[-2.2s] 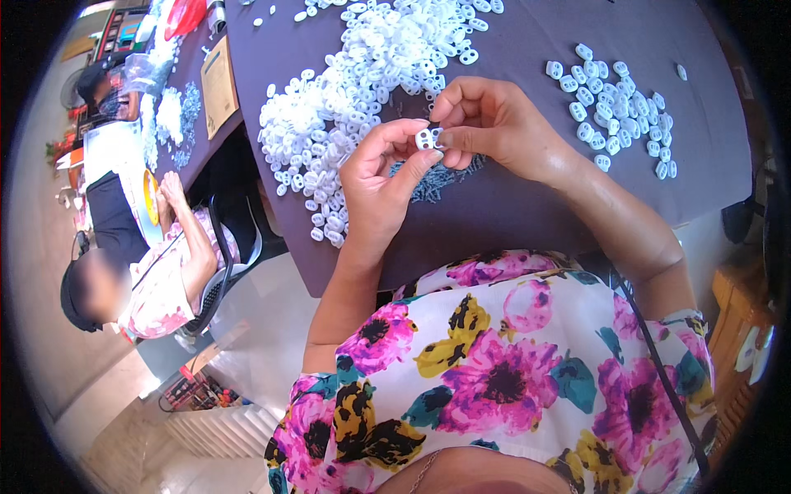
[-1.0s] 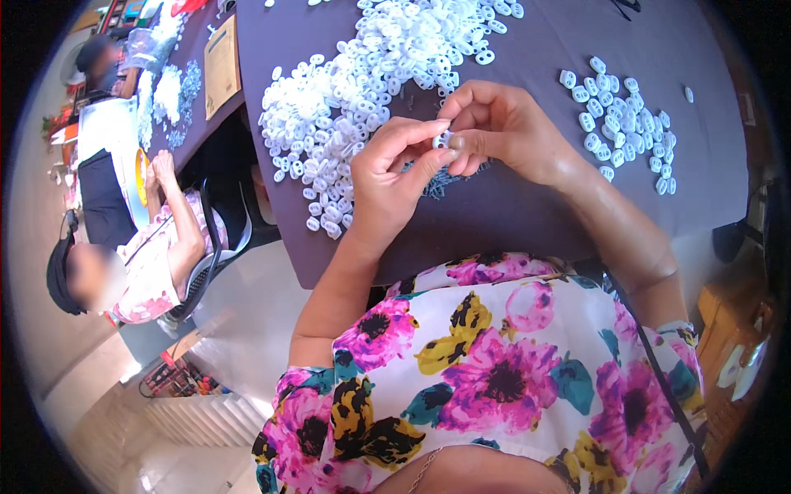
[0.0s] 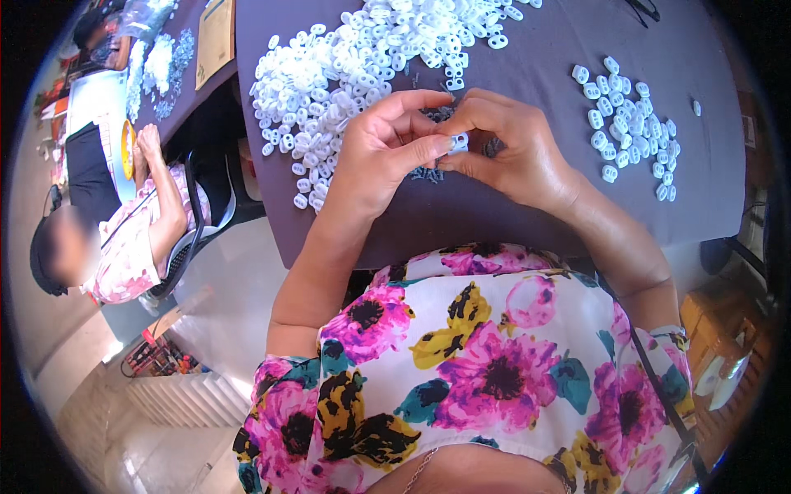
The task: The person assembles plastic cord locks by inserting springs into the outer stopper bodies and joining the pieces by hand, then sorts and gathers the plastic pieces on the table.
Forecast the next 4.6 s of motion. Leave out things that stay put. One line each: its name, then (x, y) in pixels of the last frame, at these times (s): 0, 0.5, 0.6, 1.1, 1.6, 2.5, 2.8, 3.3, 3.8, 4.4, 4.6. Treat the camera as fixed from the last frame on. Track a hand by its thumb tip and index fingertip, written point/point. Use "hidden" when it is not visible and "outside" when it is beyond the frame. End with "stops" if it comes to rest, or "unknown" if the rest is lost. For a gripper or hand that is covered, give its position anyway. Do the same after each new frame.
white oval cord lock body: (457, 143) (477, 116) (519, 103) hidden hidden hidden hidden hidden hidden hidden hidden
small white cord lock plunger: hidden hidden hidden hidden (383, 132) (421, 114) (434, 108) (449, 121) (452, 124) stops
left hand: (448, 140)/(446, 100) (407, 121)/(400, 77) (366, 108)/(358, 73) (401, 126)/(394, 116) (389, 136)/(382, 121) (449, 102)/(447, 91) (430, 114)/(432, 104) (446, 121)/(441, 86) (448, 125)/(448, 90) (449, 127)/(448, 91) (453, 126)/(454, 93)
right hand: (450, 161)/(449, 138) (477, 137)/(467, 113) (522, 121)/(510, 93) (466, 102)/(462, 95) (430, 102)/(431, 97) (492, 106)/(486, 94) (483, 115)/(475, 107) (471, 126)/(464, 121) stops

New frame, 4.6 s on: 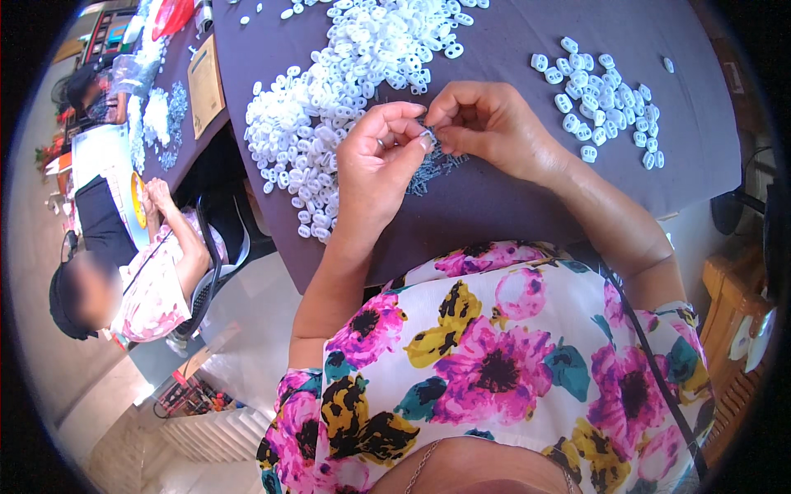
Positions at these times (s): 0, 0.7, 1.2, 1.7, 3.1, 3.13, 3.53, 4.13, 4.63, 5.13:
small white cord lock plunger: (428, 137) (429, 122) (421, 130) (434, 128) (445, 104) (445, 104) (440, 114) (439, 118) (439, 110) (440, 108)
tiny grey metal spring: (433, 130) hidden hidden hidden (436, 111) (436, 112) (433, 122) (429, 125) (430, 119) (438, 102)
white oval cord lock body: hidden hidden hidden hidden (396, 144) (396, 143) (399, 139) (418, 135) (417, 131) (430, 120)
left hand: (426, 140)/(421, 109) (421, 127)/(420, 110) (409, 126)/(412, 114) (421, 133)/(420, 113) (386, 142)/(381, 129) (391, 144)/(385, 131) (401, 148)/(396, 139) (419, 141)/(416, 116) (421, 141)/(420, 120) (422, 140)/(426, 119)
right hand: (440, 139)/(434, 130) (439, 131)/(440, 120) (449, 136)/(442, 130) (442, 135)/(432, 125) (454, 110)/(448, 100) (453, 111)/(447, 101) (449, 118)/(441, 110) (447, 124)/(438, 113) (448, 113)/(440, 106) (448, 111)/(439, 104)

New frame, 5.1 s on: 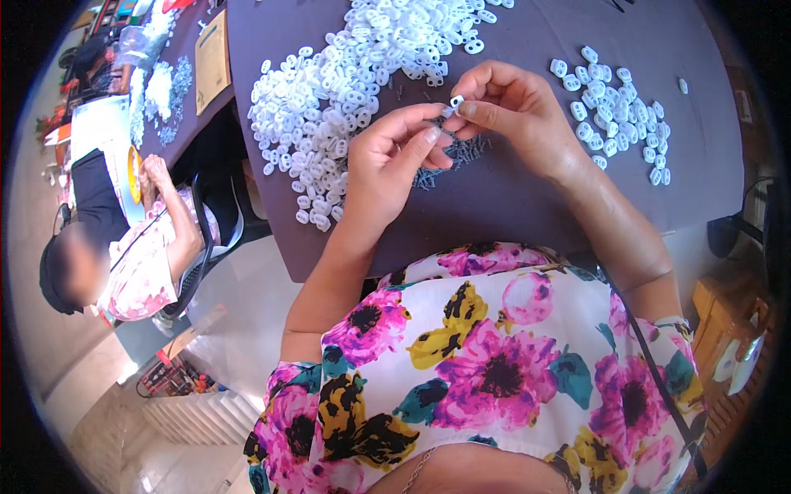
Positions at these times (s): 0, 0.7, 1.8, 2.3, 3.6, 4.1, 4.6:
small white cord lock plunger: (457, 103) (484, 67) (462, 97) (459, 99) (457, 105) (457, 105) (465, 93)
tiny grey metal spring: (456, 96) (471, 72) (451, 104) (452, 107) hidden hidden hidden
white oval cord lock body: (445, 114) (461, 112) (433, 106) (438, 111) (439, 116) (434, 116) (409, 113)
left hand: (435, 133)/(441, 113) (458, 118)/(456, 109) (431, 116)/(427, 94) (443, 123)/(436, 99) (443, 129)/(436, 106) (436, 125)/(432, 104) (416, 115)/(416, 101)
right hand: (466, 107)/(457, 98) (491, 73)/(483, 61) (470, 99)/(458, 89) (468, 102)/(457, 95) (469, 107)/(458, 101) (467, 107)/(458, 101) (474, 95)/(465, 89)

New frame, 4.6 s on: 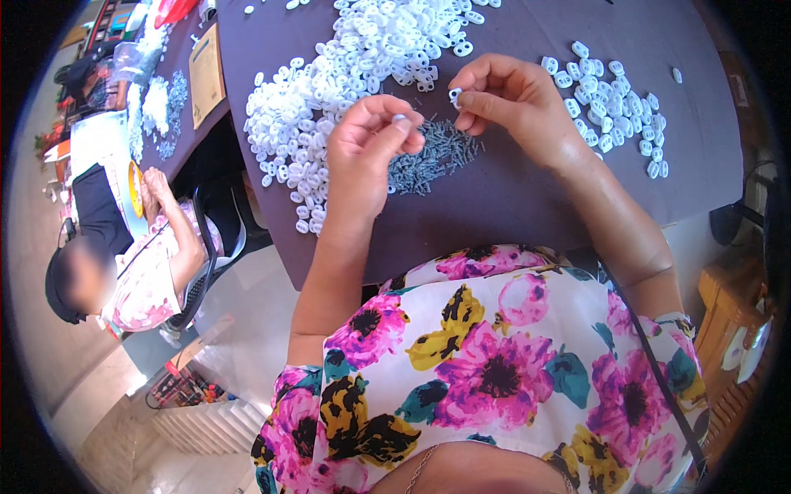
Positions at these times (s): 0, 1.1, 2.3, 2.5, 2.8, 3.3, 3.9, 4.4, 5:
small white cord lock plunger: (455, 96) (445, 111) (446, 116) (445, 118) (444, 110) (444, 112) (445, 114) (444, 118) (440, 121)
white oval cord lock body: (400, 120) hidden (412, 128) (414, 129) (409, 127) (407, 131) (419, 125) (424, 127) (428, 129)
left hand: (407, 122)/(407, 107) (425, 122)/(427, 115) (437, 126)/(433, 111) (438, 124)/(436, 106) (434, 117)/(432, 99) (407, 136)/(415, 105) (414, 131)/(419, 108) (416, 133)/(423, 110) (430, 139)/(430, 112)
right hand: (464, 98)/(455, 92) (457, 112)/(448, 105) (455, 124)/(448, 116) (454, 123)/(450, 120) (455, 116)/(449, 111) unknown

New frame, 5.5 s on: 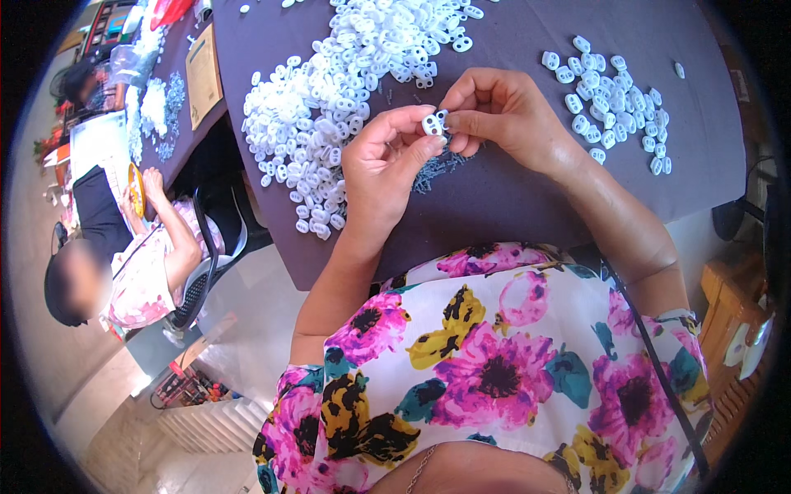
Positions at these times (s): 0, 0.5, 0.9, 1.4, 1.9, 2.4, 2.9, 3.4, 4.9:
white oval cord lock body: (433, 126) (434, 129) (437, 131) (432, 146) (442, 156) (450, 173) (436, 174) (583, 118) hidden
left hand: (436, 139)/(430, 112) (436, 144)/(432, 114) (436, 146)/(433, 113) (424, 151)/(413, 96) (430, 151)/(434, 110) (443, 172)/(446, 129) (394, 149)/(418, 115) (393, 161)/(398, 130) (407, 188)/(404, 175)
right hand: (451, 118)/(447, 114) (449, 124)/(445, 120) (448, 125)/(446, 124) (452, 157)/(435, 118) (439, 180)/(437, 152) (443, 192)/(444, 172) (440, 194)/(432, 166) (580, 128)/(579, 99) outside

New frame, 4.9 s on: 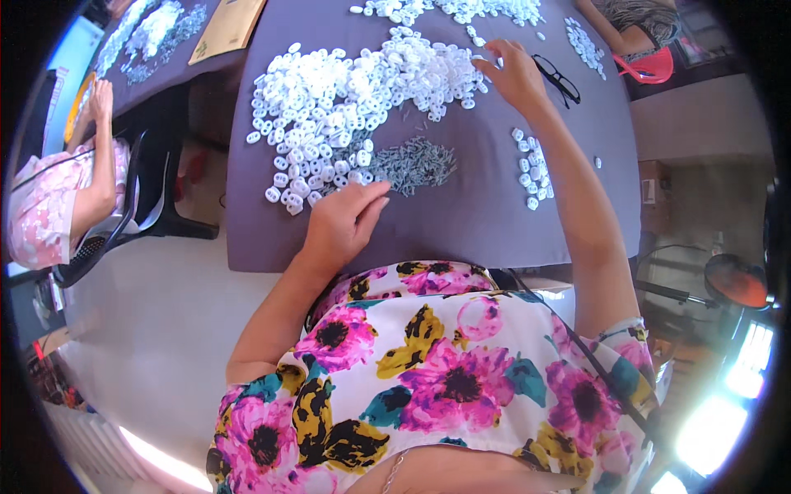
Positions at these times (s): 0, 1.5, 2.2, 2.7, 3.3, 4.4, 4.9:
handful of white plastic cord lock pieces: hidden hidden outside outside (452, 30) (438, 58) (438, 58)
left hand: (378, 201)/(382, 188) (393, 211)/(396, 195) (368, 6)/outside outside (448, 49)/(446, 12) outside (443, 38)/(442, 26)
right hand: (477, 64)/(487, 49) (415, 63)/(416, 58) (543, 18)/(555, 13) outside (473, 42)/(468, 31) outside/(470, 1) (447, 30)/(439, 26)

